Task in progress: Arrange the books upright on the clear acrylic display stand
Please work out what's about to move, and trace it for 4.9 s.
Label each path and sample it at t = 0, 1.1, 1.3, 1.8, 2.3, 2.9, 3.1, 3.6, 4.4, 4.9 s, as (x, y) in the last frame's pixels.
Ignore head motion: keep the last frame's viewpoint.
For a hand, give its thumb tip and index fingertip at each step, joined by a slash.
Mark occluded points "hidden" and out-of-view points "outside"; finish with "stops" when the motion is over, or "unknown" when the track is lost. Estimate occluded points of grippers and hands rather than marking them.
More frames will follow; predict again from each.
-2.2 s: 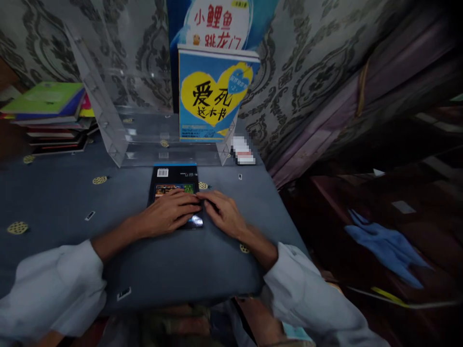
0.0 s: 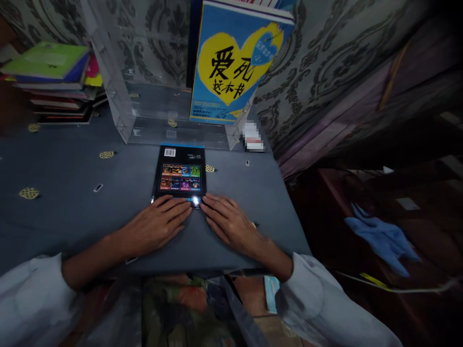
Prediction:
blue book with Earth cover: (179, 177) (177, 178) (178, 176) (182, 180) (184, 191) (186, 191) (185, 194) (193, 178) (188, 200) (174, 204)
left hand: (183, 224)/(194, 213) (157, 221)/(163, 218) (157, 221)/(167, 210) (153, 220)/(165, 210) (159, 207)/(160, 192) (158, 195)/(160, 183) (173, 202)/(174, 189) (173, 223)/(187, 194) (136, 172)/(143, 159) (149, 188)/(155, 177)
right hand: (208, 219)/(195, 208) (157, 216)/(145, 204) (157, 189)/(147, 181) (175, 163)/(168, 154) (196, 179)/(191, 170) (204, 197)/(198, 186) (204, 198)/(197, 184) (232, 155)/(196, 164) (207, 223)/(209, 221) (164, 224)/(156, 222)

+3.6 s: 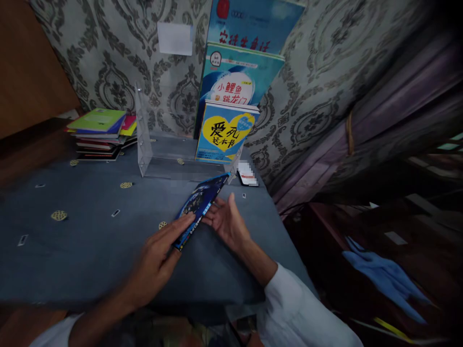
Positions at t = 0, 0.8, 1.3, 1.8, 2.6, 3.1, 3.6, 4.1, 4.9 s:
blue book with Earth cover: (198, 205) (193, 225) (180, 229) (182, 230) (180, 229) (181, 229) (181, 227) (182, 226) (181, 213)
left hand: (181, 243)/(194, 217) (151, 199)/(157, 189) (159, 214)/(164, 205) (159, 215)/(167, 205) (187, 236)/(194, 202) (194, 258)/(210, 231) (194, 278)/(215, 259) (194, 275)/(213, 259) (210, 245)/(218, 227)
right hand: (229, 189)/(200, 195) (209, 247)/(211, 247) (174, 244)/(164, 245) (156, 212)/(160, 195) (197, 198)/(188, 189) (196, 199)/(188, 190) (193, 205)/(188, 191) (200, 215)/(189, 205) (205, 208)/(193, 204)

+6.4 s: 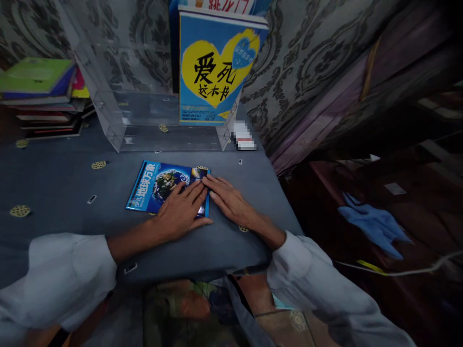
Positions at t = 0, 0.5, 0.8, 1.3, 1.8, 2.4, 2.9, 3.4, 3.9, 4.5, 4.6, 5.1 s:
blue book with Earth cover: (169, 190) (169, 189) (168, 189) (169, 189) (168, 191) (172, 189) (172, 193) stops
left hand: (213, 220)/(207, 190) (199, 224)/(204, 215) (190, 234)/(204, 220) (186, 238)/(199, 219) (147, 233)/(155, 212) (149, 218)/(147, 202) (148, 217)/(147, 204) (151, 208)/(148, 192) (151, 174)/(149, 164) (166, 178)/(164, 164) (168, 176)/(167, 163) (193, 170)/(200, 160)
right hand: (210, 195)/(198, 179) (209, 211)/(198, 192) (203, 227)/(195, 202) (202, 248)/(197, 215) (202, 245)/(198, 215) (188, 252)/(181, 228) (154, 199)/(148, 180) (185, 181)/(179, 168) (186, 193)/(184, 172) (185, 197)/(183, 178) stops

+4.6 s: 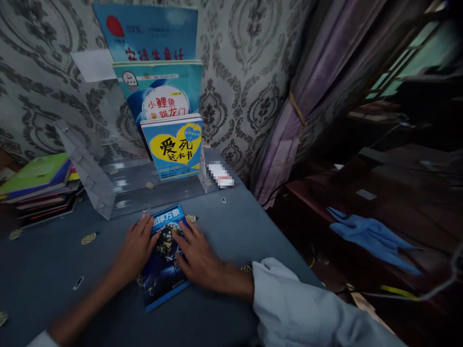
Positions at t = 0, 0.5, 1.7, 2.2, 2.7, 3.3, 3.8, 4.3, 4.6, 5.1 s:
blue book with Earth cover: (164, 254) (162, 256) (167, 255) (169, 250) (170, 220) (172, 233) (172, 167) (178, 161) (181, 167) (177, 168)
left hand: (156, 235)/(155, 220) (179, 223)/(185, 210) (131, 225)/(136, 224) unknown
right hand: (175, 255)/(170, 234) (177, 257)/(170, 235) (177, 256)/(171, 232) (173, 248)/(177, 220) (189, 224)/(193, 193) (200, 235)/(194, 202) (199, 180)/(195, 163) (201, 166)/(194, 150) (201, 165)/(197, 157) (200, 164)/(198, 166)

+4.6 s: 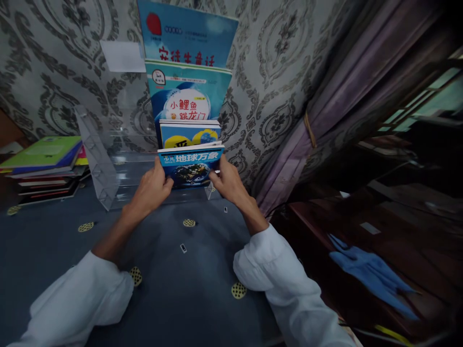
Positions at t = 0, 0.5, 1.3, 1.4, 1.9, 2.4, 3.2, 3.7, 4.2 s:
right hand: (211, 171)/(208, 162) (210, 170)/(208, 170) (215, 167)/(208, 166) (215, 167)/(207, 166) (214, 167)/(208, 163) (210, 166)/(206, 165) (208, 167)/(205, 164) (214, 167)/(206, 157) (218, 165)/(211, 152)

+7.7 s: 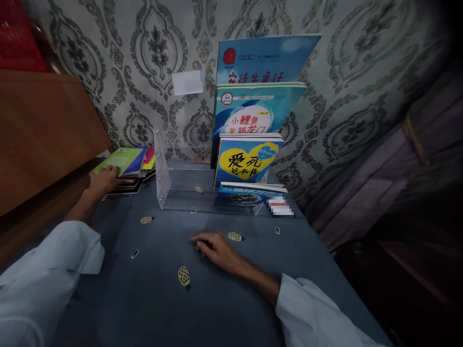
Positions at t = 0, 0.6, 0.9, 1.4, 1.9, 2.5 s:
thin lime green booklet: (118, 161) (118, 168) (115, 170) (122, 232) (124, 233) (164, 253)
left hand: (124, 176)/(118, 171) (126, 183)/(124, 172) (116, 183)/(121, 172) (127, 232)/(130, 219) (124, 214)/(124, 204) (143, 237)/(140, 231)
right hand: (199, 244)/(187, 242) (199, 244)/(186, 242) (199, 244)/(187, 243) (196, 243)/(188, 243) (197, 244)/(189, 242) (205, 232)/(198, 229)

